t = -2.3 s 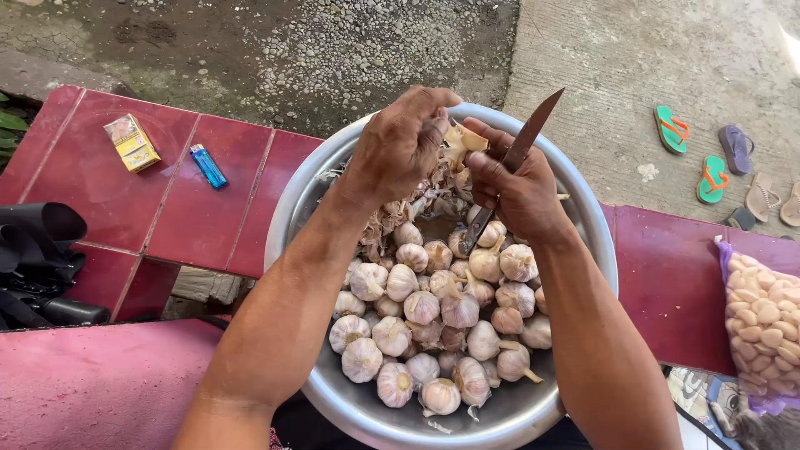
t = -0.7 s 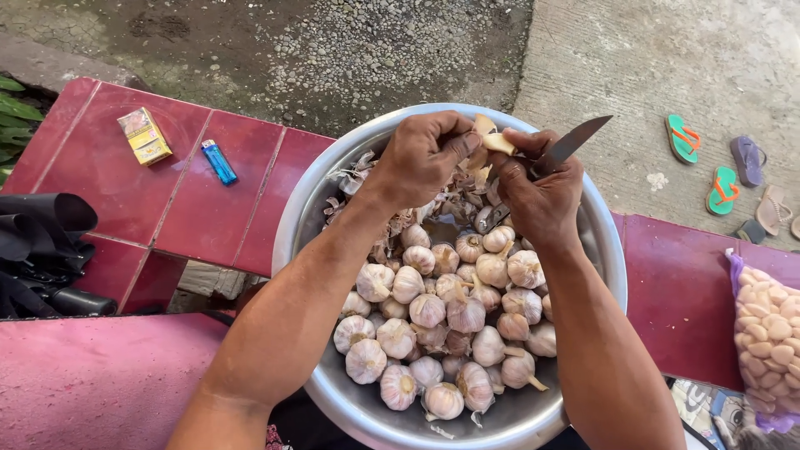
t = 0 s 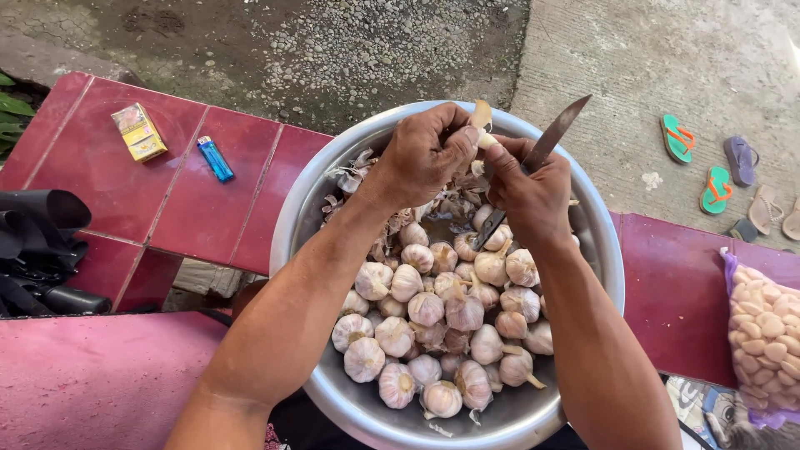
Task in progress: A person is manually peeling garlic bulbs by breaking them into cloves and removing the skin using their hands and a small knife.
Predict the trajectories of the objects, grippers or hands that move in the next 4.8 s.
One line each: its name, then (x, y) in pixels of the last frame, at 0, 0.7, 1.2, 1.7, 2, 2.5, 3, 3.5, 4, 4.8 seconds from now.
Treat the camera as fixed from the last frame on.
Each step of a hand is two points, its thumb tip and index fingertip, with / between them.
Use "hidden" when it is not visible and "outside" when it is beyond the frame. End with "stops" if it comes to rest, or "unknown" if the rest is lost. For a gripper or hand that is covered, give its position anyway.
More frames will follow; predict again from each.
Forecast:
small knife: (530, 166) (524, 178) (509, 187) (501, 152) (490, 150) (487, 148) (491, 144) stops
garlic clove: (485, 138) (496, 146) (487, 138) (470, 114) (480, 118) (483, 122) (490, 120) stops
left hand: (473, 135)/(477, 148) (437, 157)/(439, 143) (489, 144)/(494, 139) (470, 110)/(481, 106) (477, 120)/(488, 120) (489, 121)/(490, 128) (497, 117)/(498, 121) (493, 115)/(505, 108) (494, 118)/(500, 103) (482, 117)/(496, 106)
right hand: (490, 144)/(484, 146) (516, 147)/(499, 139) (498, 154)/(492, 144) (502, 152)/(504, 114) (485, 160)/(492, 118) (487, 162)/(488, 128) (495, 154)/(492, 124) (499, 154)/(504, 111) (493, 157)/(496, 123) (496, 158)/(505, 117)

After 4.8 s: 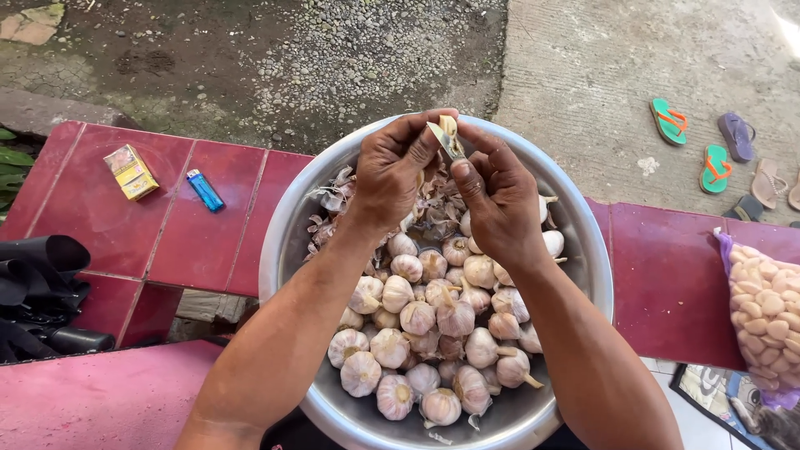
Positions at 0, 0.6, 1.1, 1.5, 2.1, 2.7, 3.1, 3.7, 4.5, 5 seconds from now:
small knife: (455, 153) (470, 140) (472, 148) (483, 182) (495, 206) (514, 193) (599, 241) (566, 205) (525, 161) (457, 153)
garlic clove: (448, 127) (458, 134) (425, 136) (425, 140) (425, 146) (426, 151) (544, 207) hidden hidden hidden
partial garlic bulb: hidden hidden hidden hidden hidden hidden hidden (468, 194) (449, 137) (441, 128)
left hand: (440, 129)/(453, 117) (458, 137)/(465, 125) (426, 136)/(440, 110) (428, 202)/(457, 161) (379, 172)/(397, 140) (423, 149)/(430, 145) (468, 139)/(469, 180) (478, 204)/(480, 175) (450, 154)/(458, 120) (443, 142)/(445, 111)
right hand: (460, 166)/(464, 126) (475, 154)/(469, 136) (471, 163)/(488, 118) (488, 200)/(497, 126) (458, 204)/(453, 203) (474, 177)/(471, 167) (568, 200)/(562, 209) unknown

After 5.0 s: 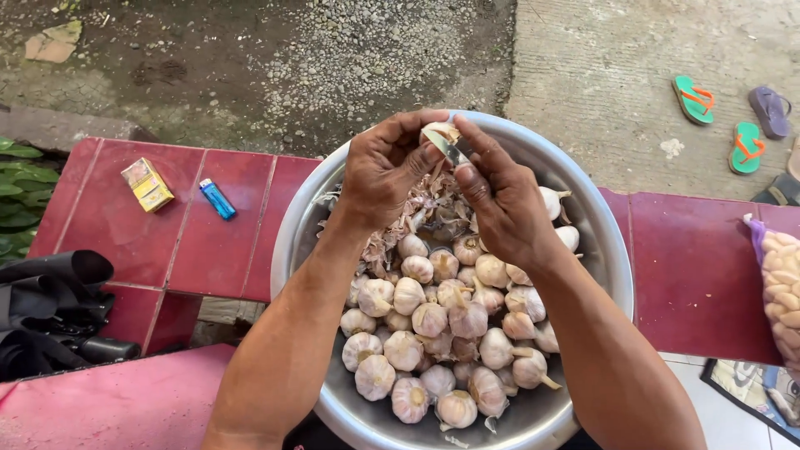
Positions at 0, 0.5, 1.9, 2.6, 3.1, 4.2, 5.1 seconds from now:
small knife: (458, 157) (454, 163) (465, 123) (456, 140) (476, 172) (495, 172) (501, 180)
partial garlic bulb: (439, 134) (441, 138) (461, 130) (447, 124) (440, 133) (449, 136) (446, 148)
left hand: (442, 148)/(443, 116) (446, 147)/(450, 121) (465, 140)/(460, 110) (445, 143)/(446, 119) (422, 141)/(433, 109) (445, 163)/(439, 152) (452, 180)/(444, 169)
right hand: (465, 169)/(459, 123) (465, 172)/(456, 126) (474, 138)/(466, 129) (464, 148)/(454, 132) (472, 137)/(470, 147) (461, 147)/(462, 152) (471, 154)/(477, 170)

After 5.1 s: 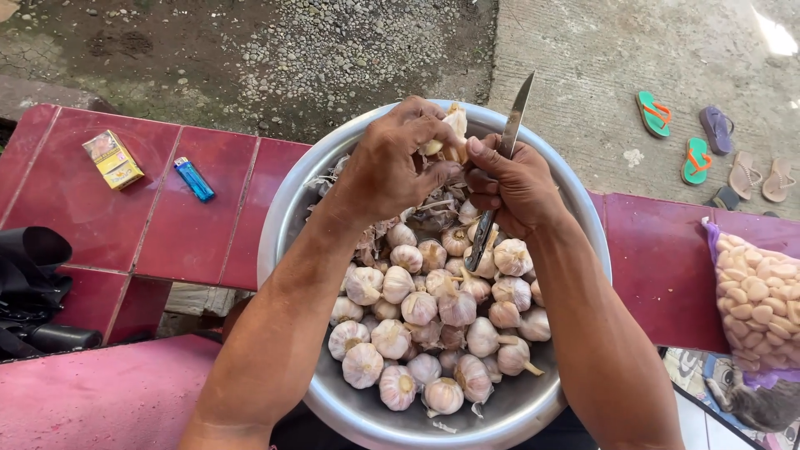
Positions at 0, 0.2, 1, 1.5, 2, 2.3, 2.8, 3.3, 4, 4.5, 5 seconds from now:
small knife: (500, 169) (495, 169) (506, 162) (515, 157) (511, 157) (512, 159) (509, 160) (511, 159) (519, 157) stops
left hand: (456, 164)/(450, 153) (462, 157)/(454, 149) (443, 135)/(446, 141) (459, 151)/(456, 148) (449, 145)/(456, 143) (472, 158)/(457, 149) (452, 137)/(447, 141) (462, 151)/(457, 131) (459, 145)/(456, 146) (437, 118)/(443, 116) (454, 129)/(461, 143)
right hand: (472, 142)/(477, 158) (471, 142)/(475, 160) (468, 140)/(474, 141) (474, 139)/(475, 132) (463, 144)/(467, 128) (468, 140)/(472, 128) (457, 149)/(466, 134) (462, 143)/(468, 131) (467, 140)/(476, 135) (468, 148)/(476, 140) (469, 148)/(480, 132)

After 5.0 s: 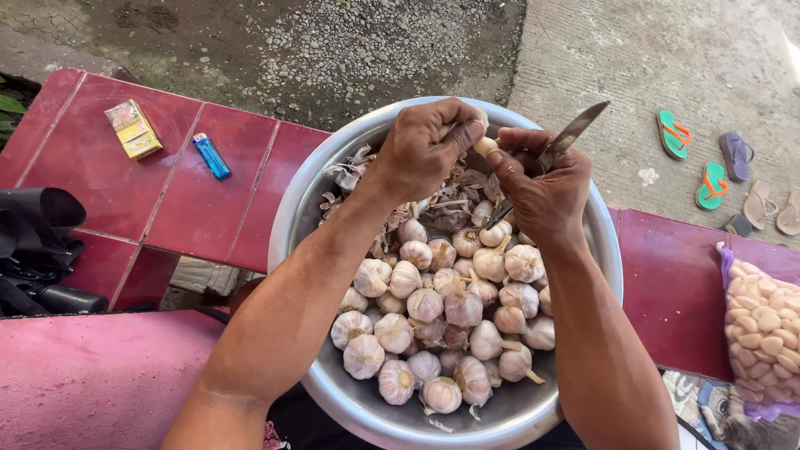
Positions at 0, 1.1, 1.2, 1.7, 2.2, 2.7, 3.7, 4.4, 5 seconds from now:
small knife: (542, 164) (534, 173) (521, 177) (506, 172) (517, 178) (518, 175) (520, 173) (526, 171) (521, 176)
partial garlic bulb: (476, 129) (459, 123) (463, 123) (489, 130) (435, 107) (449, 155) hidden (454, 151) (455, 148)
small garlic clove: hidden hidden hidden hidden (481, 151) (491, 142) (488, 139) (496, 136) (483, 154)
peeled garlic clove: (485, 146) (502, 150) (496, 166) hidden hidden hidden hidden (521, 162) (514, 171)
left hand: (482, 128)/(487, 143) (458, 104)/(468, 118) (459, 104)/(468, 117) (474, 116)/(484, 128) (443, 116)/(453, 95) (474, 147)/(474, 148) (456, 121)/(464, 113) (477, 146)/(479, 144) (463, 137)/(456, 149)
right hand: (492, 149)/(505, 133) (515, 139)/(507, 133) (505, 150)/(495, 146) (475, 144)/(474, 161) (485, 157)/(502, 164) (489, 143)/(488, 156) (491, 149)/(494, 151) (491, 141)/(491, 160) (482, 157)/(483, 176)

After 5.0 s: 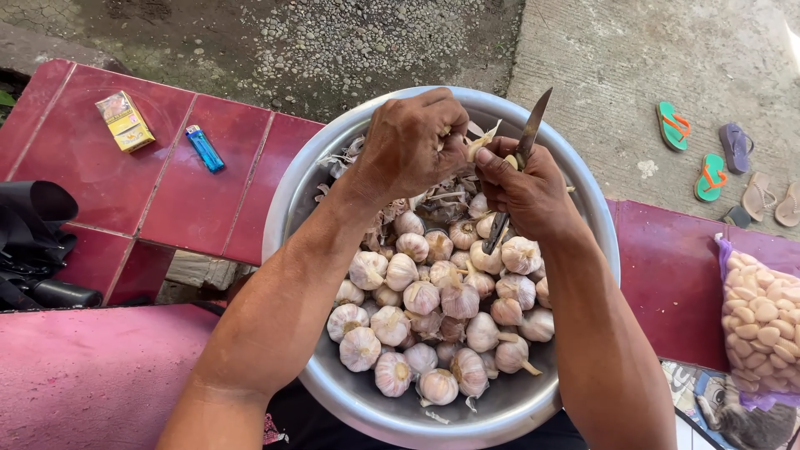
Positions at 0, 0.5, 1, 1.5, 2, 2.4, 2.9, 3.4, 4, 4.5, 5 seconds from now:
partial garlic bulb: (450, 139) (450, 136) (442, 127) (434, 119) hidden hidden hidden hidden (468, 131) (471, 127) (449, 113)
small garlic clove: (479, 145) (487, 137) (470, 129) (486, 128) (494, 134) (486, 139) (480, 138) (482, 134) (486, 133) (498, 127) (491, 131)
peeled garlic clove: (510, 162) (513, 161) (506, 163) (530, 149) (529, 153) (524, 154) (508, 168) (515, 164) (526, 159) (532, 151) (532, 151)
left hand: (458, 128)/(452, 140) (472, 143)/(472, 147) (465, 123)/(469, 133) (468, 129)/(468, 125) (485, 138)/(470, 149) (466, 128)/(465, 138) (476, 139)/(473, 151) (469, 121)/(476, 138) (475, 128)/(480, 140) (475, 124)/(474, 139) (459, 103)/(460, 114)
right hand: (478, 148)/(479, 168) (478, 147)/(481, 167) (473, 140)/(471, 144) (492, 136)/(499, 150) (495, 134)/(494, 153) (491, 144)/(492, 156) (474, 150)/(471, 169) (475, 135)/(476, 133) (481, 138)/(484, 135) (503, 133)/(499, 137) (505, 131)/(475, 145)

